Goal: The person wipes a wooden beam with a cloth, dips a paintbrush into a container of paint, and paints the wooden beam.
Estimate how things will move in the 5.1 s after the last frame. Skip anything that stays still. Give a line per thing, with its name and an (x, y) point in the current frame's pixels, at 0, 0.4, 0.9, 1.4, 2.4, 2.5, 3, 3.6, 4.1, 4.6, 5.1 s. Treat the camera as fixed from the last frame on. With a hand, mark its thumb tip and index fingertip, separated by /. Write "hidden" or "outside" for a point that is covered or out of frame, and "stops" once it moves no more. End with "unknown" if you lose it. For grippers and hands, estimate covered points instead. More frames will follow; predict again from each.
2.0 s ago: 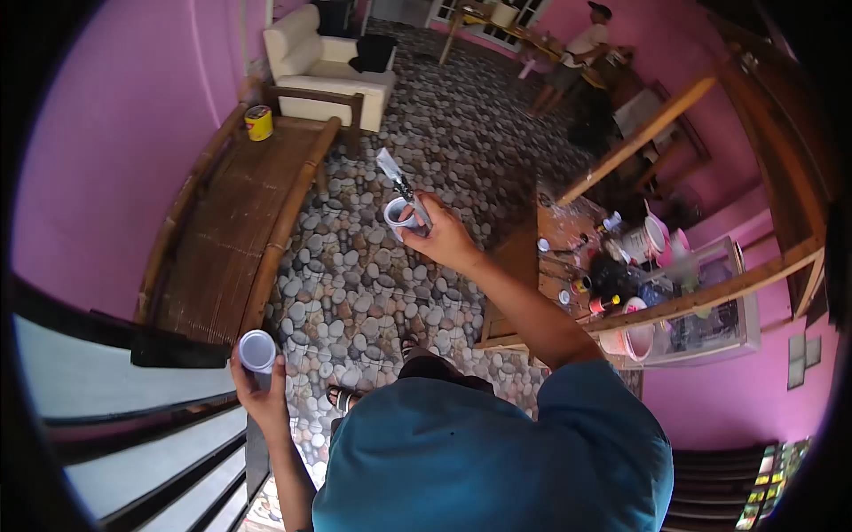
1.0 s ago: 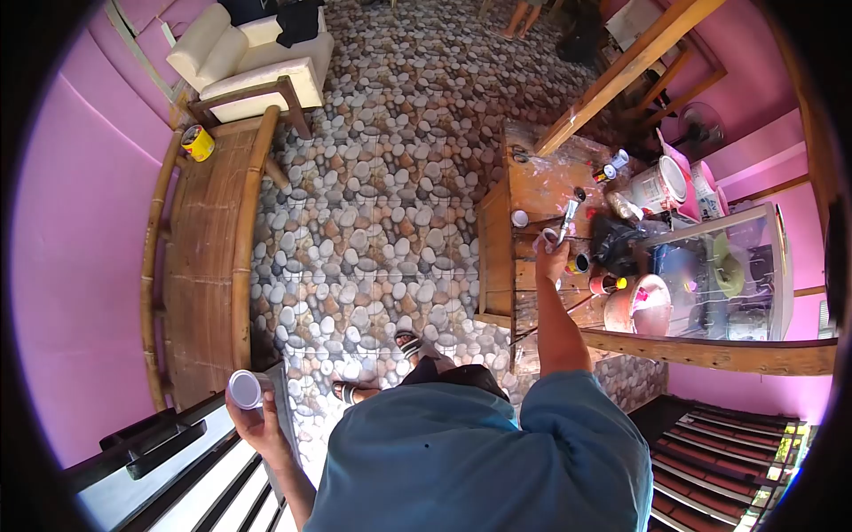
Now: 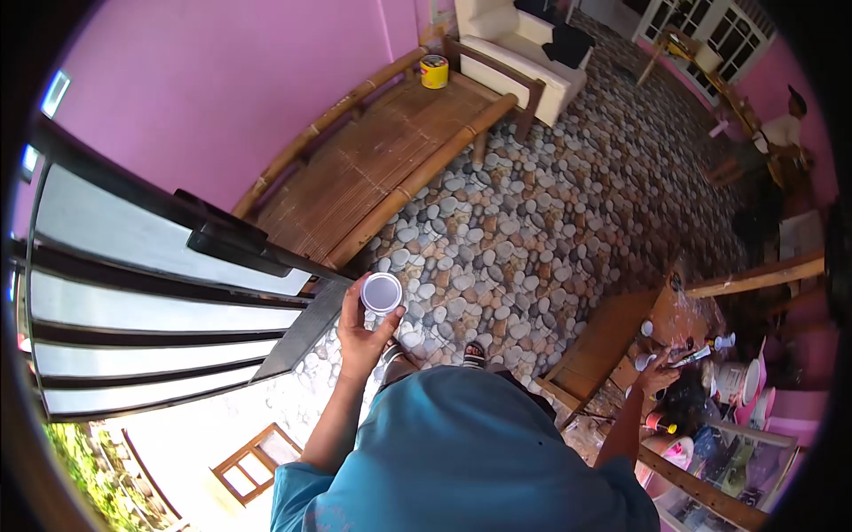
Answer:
small can of white paint: (381, 295) (357, 346) (320, 421) (268, 454) (218, 495) (215, 496) (208, 513) (194, 530) (191, 520) (174, 506) (186, 513)
paintbrush: (695, 355) (637, 286) (398, 292) (246, 423) (226, 500) (217, 505) (208, 522) outside (189, 526) (170, 509) (179, 510)
left hand: (401, 312)/(371, 279) (380, 359)/(346, 329) (342, 426)/(303, 413) (282, 456)/(255, 448) (223, 491)/(212, 495) (218, 490)/(210, 497) (206, 506)/(206, 515) (192, 524)/(192, 531) (190, 514)/(190, 521) (176, 502)/(172, 505) (190, 515)/(181, 508)
right hand: (667, 350)/(673, 366) (626, 299)/(627, 302) (424, 305)/(425, 312) (263, 421)/(253, 409) (232, 482)/(214, 481) (226, 484)/(209, 483) (221, 436)/(217, 433) (213, 436)/(213, 430) (215, 430)/(215, 424) (223, 419)/(224, 413) (248, 457)/(250, 451)

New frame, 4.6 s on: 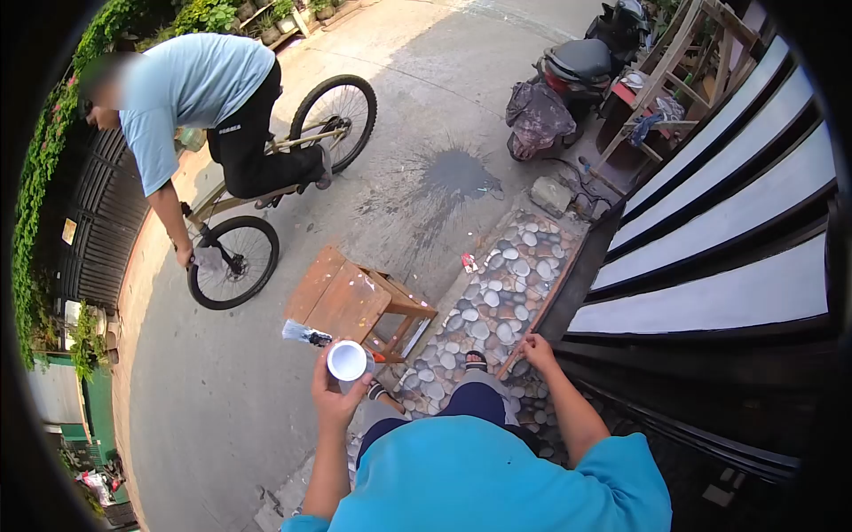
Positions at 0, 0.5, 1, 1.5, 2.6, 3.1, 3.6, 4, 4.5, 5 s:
small can of white paint: (346, 363) (297, 312) (233, 314) (198, 324) hidden (208, 262) (196, 260) (207, 266) (198, 302) (202, 353)
paintbrush: (318, 339) (289, 285) (229, 291) (194, 307) hidden (210, 242) (196, 240) (208, 248) (201, 285) (202, 340)
left hand: (370, 377)/(337, 344) (303, 331)/(299, 295) (234, 331)/(238, 302) (200, 336)/(201, 314) unknown
right hand: (522, 345)/(526, 338) (473, 392)/(480, 390) (326, 391)/(336, 392) (291, 349)/(306, 356) (305, 338)/(317, 338) (312, 337)/(322, 351) (319, 343)/(329, 367) (312, 361)/(324, 373) (264, 429)/(262, 428) (267, 452)/(270, 454)

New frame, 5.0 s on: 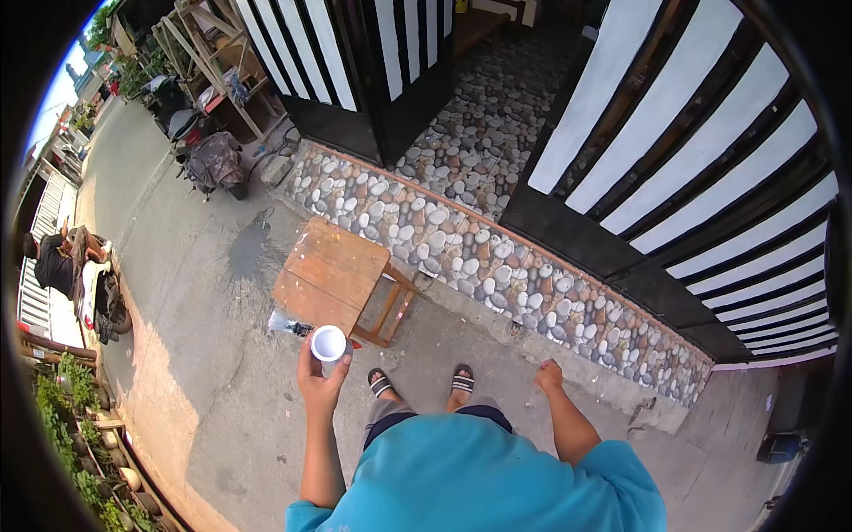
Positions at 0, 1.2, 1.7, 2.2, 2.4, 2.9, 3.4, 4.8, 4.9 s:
small can of white paint: (328, 346) (303, 307) (304, 285) (304, 245) (295, 228) (235, 150) (221, 95) (283, 53) (287, 51)
paintbrush: (301, 329) (277, 294) (278, 273) (275, 236) (265, 219) (208, 138) (202, 85) (278, 42) (281, 41)
left hand: (350, 358)/(319, 331) (319, 316)/(294, 294) (322, 290)/(293, 274) (325, 249)/(293, 236) (318, 233)/(283, 218) (254, 154)/(226, 141) (233, 93)/(221, 89) (287, 58)/(286, 49) (290, 56)/(289, 47)
right hand: (540, 369)/(542, 367) (491, 305)/(492, 303) (565, 61)/(580, 54) (603, 13)/(613, 14) (603, 13)/(615, 13) outside outside unknown

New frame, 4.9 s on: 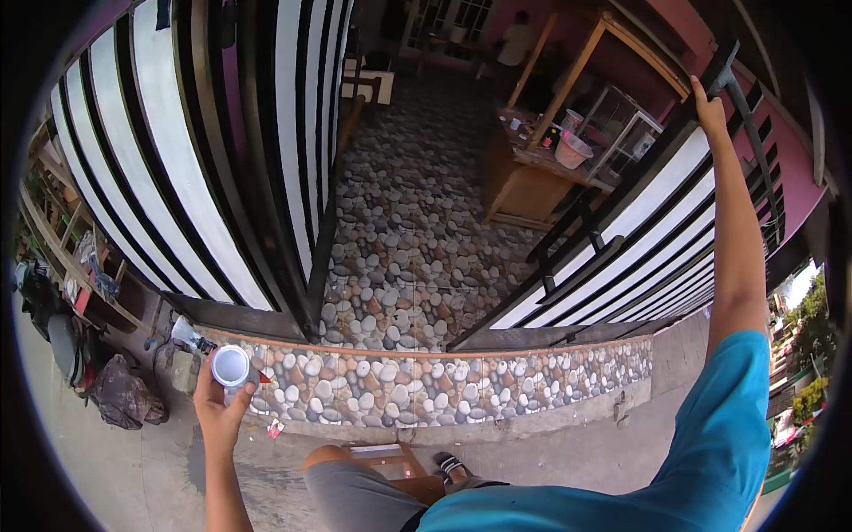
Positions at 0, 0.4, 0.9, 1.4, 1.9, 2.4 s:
small can of white paint: (232, 368) (221, 359) (156, 372) (229, 332) (318, 306) hidden
paintbrush: (204, 346) (194, 333) (130, 344) (206, 303) (293, 272) hidden
left hand: (251, 387)/(223, 352) (236, 378)/(214, 343) (177, 394)/(153, 355) (245, 353)/(225, 314) (334, 329)/(312, 287) unknown

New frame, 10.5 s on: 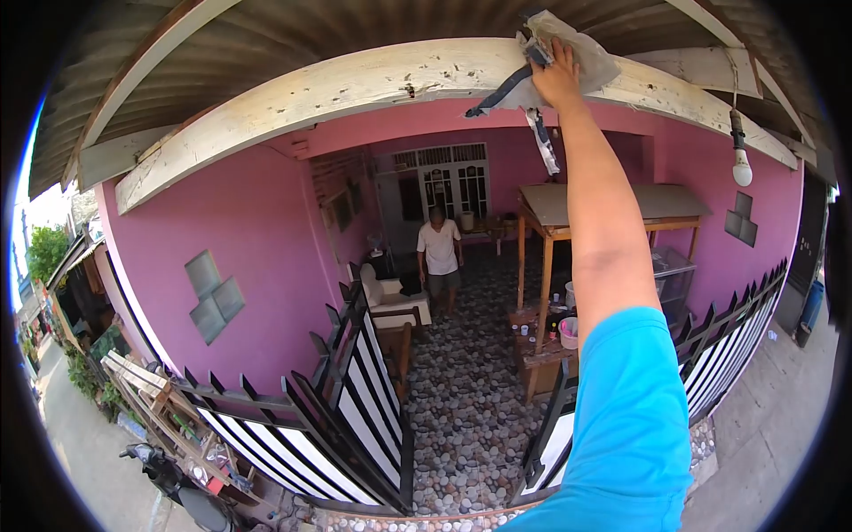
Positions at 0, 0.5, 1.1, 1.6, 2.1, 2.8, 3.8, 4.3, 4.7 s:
paintbrush: hidden hidden outside outside outside outside outside (299, 531) (313, 525)
blue and grey cloth: hidden hidden (547, 86) (491, 271) (592, 303) (585, 378) (563, 409) stops

